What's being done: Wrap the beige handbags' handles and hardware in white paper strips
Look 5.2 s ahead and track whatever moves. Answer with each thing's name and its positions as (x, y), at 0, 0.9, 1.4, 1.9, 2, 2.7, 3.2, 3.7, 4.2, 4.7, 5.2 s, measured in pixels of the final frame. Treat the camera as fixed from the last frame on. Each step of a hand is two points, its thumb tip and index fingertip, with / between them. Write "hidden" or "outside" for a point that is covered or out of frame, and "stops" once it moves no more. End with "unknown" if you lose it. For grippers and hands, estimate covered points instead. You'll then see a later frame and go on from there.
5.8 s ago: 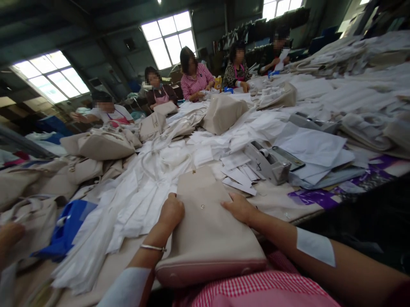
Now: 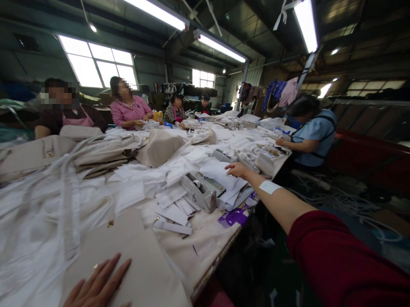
white paper sheet: (219, 171) (219, 170) (191, 173) (81, 283) (79, 293) outside (120, 277) (124, 269) (124, 268) (124, 268) (113, 290)
right hand: (226, 171)/(227, 170) (226, 162)/(226, 163) (195, 175)/(193, 171) outside outside outside/(84, 288) (168, 219)/(168, 207) (217, 191)/(222, 190) (212, 188)/(214, 186) (215, 182)/(218, 180) (133, 246)/(133, 234)

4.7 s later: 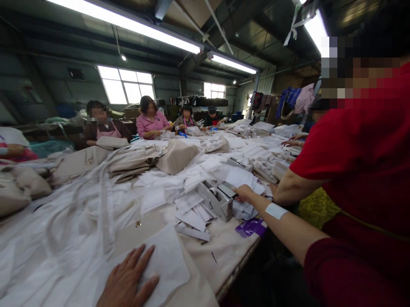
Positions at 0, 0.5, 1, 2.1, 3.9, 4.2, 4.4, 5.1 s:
beige handbag with gold clasp: (157, 271) (157, 271) (157, 271) (157, 271) outside outside outside outside
white paper sheet: (152, 266) (147, 283) (145, 291) (144, 302) (156, 284) (157, 281) (158, 280) (154, 300)
left hand: (153, 276)/(151, 249) (156, 285)/(152, 252) outside/(144, 265) (132, 287)/(134, 263) outside/(161, 263) outside/(160, 263) outside/(160, 263) outside/(147, 291)
right hand: (231, 190)/(234, 188) (163, 244)/(161, 234) (151, 285)/(152, 252) outside/(136, 271) (136, 243)/(139, 233) unknown

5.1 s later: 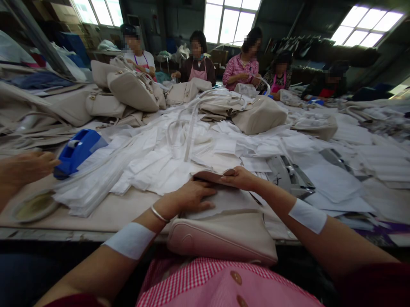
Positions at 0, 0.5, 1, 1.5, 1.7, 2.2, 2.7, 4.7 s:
beige handbag with gold clasp: (222, 217) (219, 219) (218, 219) (217, 219) (218, 220) (220, 220) (224, 217) (221, 198)
white paper sheet: (224, 201) (215, 204) (214, 204) (208, 209) (210, 211) (226, 214) (234, 207) (229, 206)
left hand: (214, 207)/(219, 194) (200, 203)/(192, 184) (198, 204)/(195, 181) (198, 207)/(193, 180) (198, 207)/(193, 179) (224, 217)/(220, 198) (225, 209)/(225, 201) (213, 206)/(211, 203)
right hand: (221, 179)/(222, 183) (223, 193)/(219, 193) (223, 191)/(220, 194) (217, 205)/(211, 203) (218, 208)/(213, 198) (235, 207)/(230, 186) (242, 201)/(241, 187) (240, 200)/(235, 187)

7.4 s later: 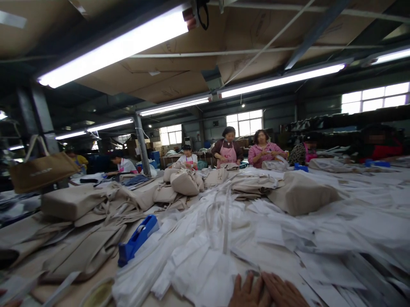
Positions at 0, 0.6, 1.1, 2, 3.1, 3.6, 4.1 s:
beige handbag with gold clasp: (264, 288) (264, 288) (268, 293) outside outside outside outside
left hand: outside/(272, 289) outside/(272, 280) outside/(269, 279) (243, 294)/(233, 283) outside/(226, 285) outside outside

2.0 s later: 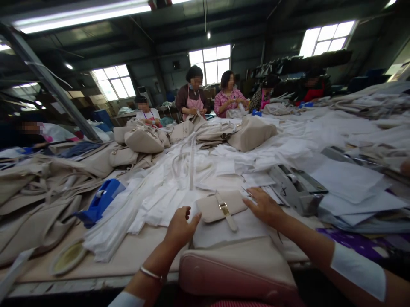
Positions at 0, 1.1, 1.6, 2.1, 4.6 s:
beige handbag with gold clasp: (232, 243) (221, 216) (221, 216) (233, 241) (243, 155)
white paper sheet: (229, 230) hidden hidden (252, 256) (260, 126)
left hand: (199, 214)/(193, 210) (206, 232)/(190, 211) (204, 229)/(198, 226) (212, 237)/(216, 224) unknown

